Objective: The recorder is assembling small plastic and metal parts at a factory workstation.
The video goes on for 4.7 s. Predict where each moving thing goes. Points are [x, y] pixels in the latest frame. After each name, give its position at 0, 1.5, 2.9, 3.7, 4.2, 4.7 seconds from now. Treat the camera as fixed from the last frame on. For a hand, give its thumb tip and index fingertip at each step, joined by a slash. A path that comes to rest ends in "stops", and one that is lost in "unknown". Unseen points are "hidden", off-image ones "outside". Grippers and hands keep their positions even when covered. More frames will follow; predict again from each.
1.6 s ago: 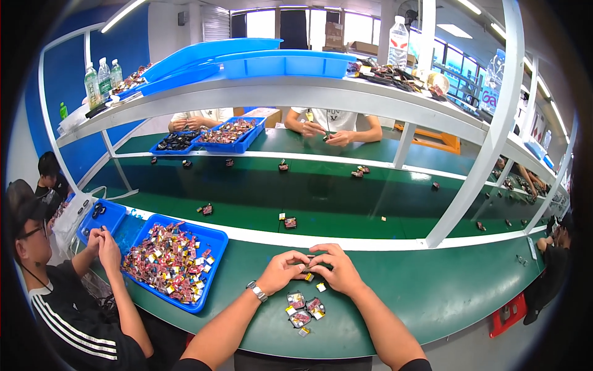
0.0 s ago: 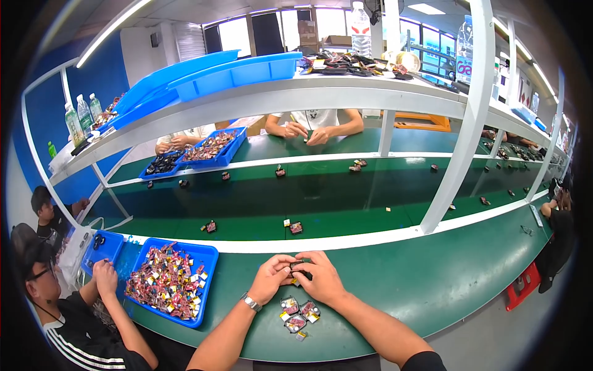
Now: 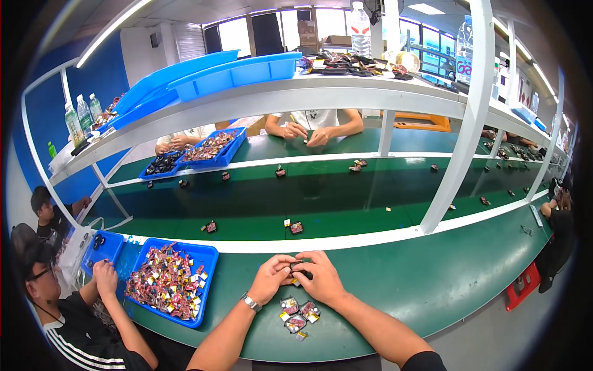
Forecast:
black plastic shell with red circuit board and battery: [296, 228] [296, 228] [296, 228] [296, 228] [296, 228] [356, 223]
right hand: [298, 274]/[296, 268] [299, 268]/[300, 261] [301, 269]/[301, 263] [300, 272]/[297, 267] [301, 271]/[300, 266] [351, 229]/[359, 217]

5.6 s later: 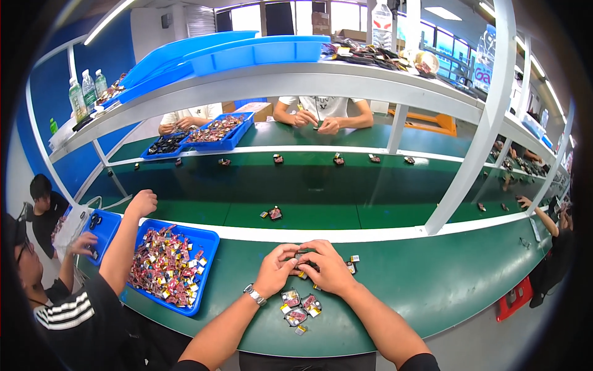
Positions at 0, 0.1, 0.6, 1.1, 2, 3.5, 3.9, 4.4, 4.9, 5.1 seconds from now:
black plastic shell with red circuit board and battery: [301, 259] [304, 257] [317, 257] [318, 256] [311, 255] [306, 255] [311, 255] [316, 255] [328, 254] [320, 243]
right hand: [303, 267]/[303, 262] [303, 266]/[303, 261] [300, 266]/[299, 261] [299, 266]/[296, 260] [303, 261]/[301, 255] [298, 263]/[303, 258] [297, 263]/[302, 259] [299, 262]/[301, 258] [300, 258]/[303, 253] [314, 242]/[318, 235]

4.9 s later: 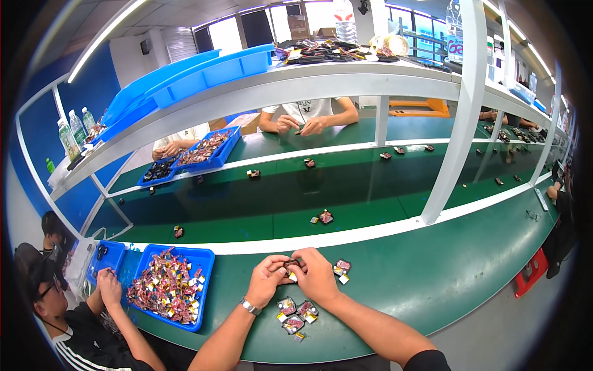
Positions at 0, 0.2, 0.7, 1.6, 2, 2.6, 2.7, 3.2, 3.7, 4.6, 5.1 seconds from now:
black plastic shell with red circuit board and battery: [292, 264] [290, 253] [315, 244] [385, 216] stops
black plastic shell with red circuit board and battery: [326, 217] [326, 217] [332, 215] [291, 273] [292, 272] [294, 274] [291, 273] [288, 274] [284, 271] [278, 271] [274, 273]
right hand: [292, 266]/[295, 260] [306, 248]/[309, 241] [336, 217]/[346, 202] [305, 277]/[295, 264] [299, 277]/[296, 273] [299, 279]/[297, 275] [298, 278]/[296, 273] [295, 276]/[292, 270] [292, 276]/[286, 269] [294, 269]/[292, 263] [294, 269]/[292, 264]

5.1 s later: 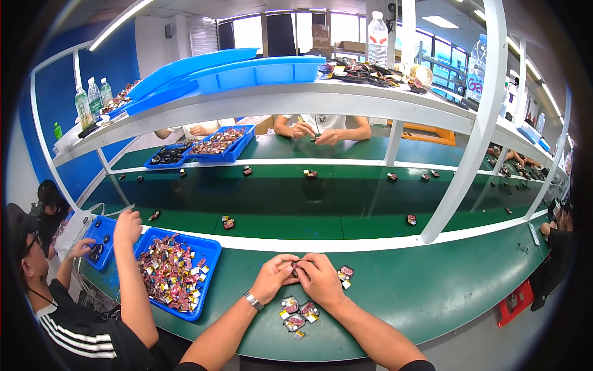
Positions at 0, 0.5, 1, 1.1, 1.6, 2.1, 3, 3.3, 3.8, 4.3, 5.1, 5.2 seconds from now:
black plastic shell with red circuit board and battery: [346, 272] [346, 272] [346, 272] [346, 272] [344, 272] [297, 277] [303, 268] stops
black plastic shell with red circuit board and battery: [297, 268] [303, 270] [328, 235] [340, 222] [354, 223] stops
right hand: [301, 270]/[300, 265] [301, 271]/[301, 264] [331, 231]/[329, 229] [347, 218]/[348, 216] [340, 278]/[353, 258] [302, 281]/[299, 264] [307, 275]/[304, 270] [308, 274]/[307, 271] [305, 277]/[304, 272] [304, 278]/[301, 271] stops

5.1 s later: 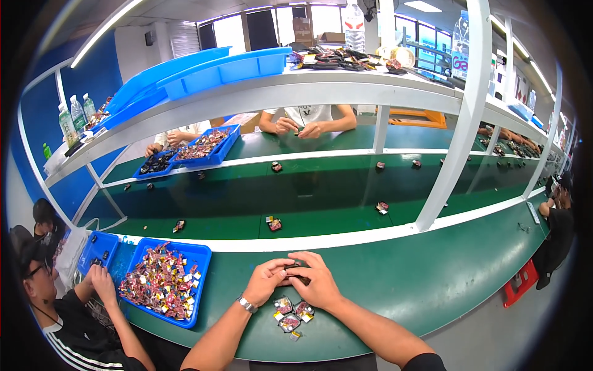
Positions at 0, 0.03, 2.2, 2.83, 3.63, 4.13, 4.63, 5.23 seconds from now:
black plastic shell with red circuit board and battery: [292, 270] [290, 269] [293, 266] [403, 210] stops
black plastic shell with red circuit board and battery: [275, 224] [275, 224] [275, 224] [290, 223] [249, 291] [267, 280] [277, 282] [290, 279]
right hand: [293, 278]/[289, 271] [292, 278]/[287, 271] [301, 263]/[302, 256] [308, 226]/[320, 215] [300, 277]/[295, 259] [299, 272]/[295, 266] [298, 275]/[297, 271] [297, 276]/[294, 271]

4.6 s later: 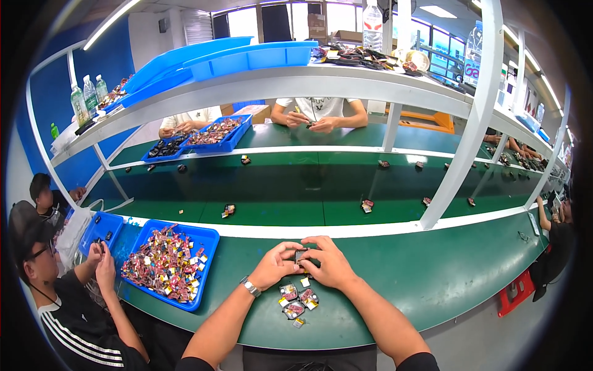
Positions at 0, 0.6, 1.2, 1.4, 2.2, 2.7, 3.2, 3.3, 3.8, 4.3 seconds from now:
left hand: [298, 265]/[302, 248] [294, 260]/[299, 249] [294, 258]/[296, 258] [294, 259]/[296, 257] [293, 256]/[298, 250] stops

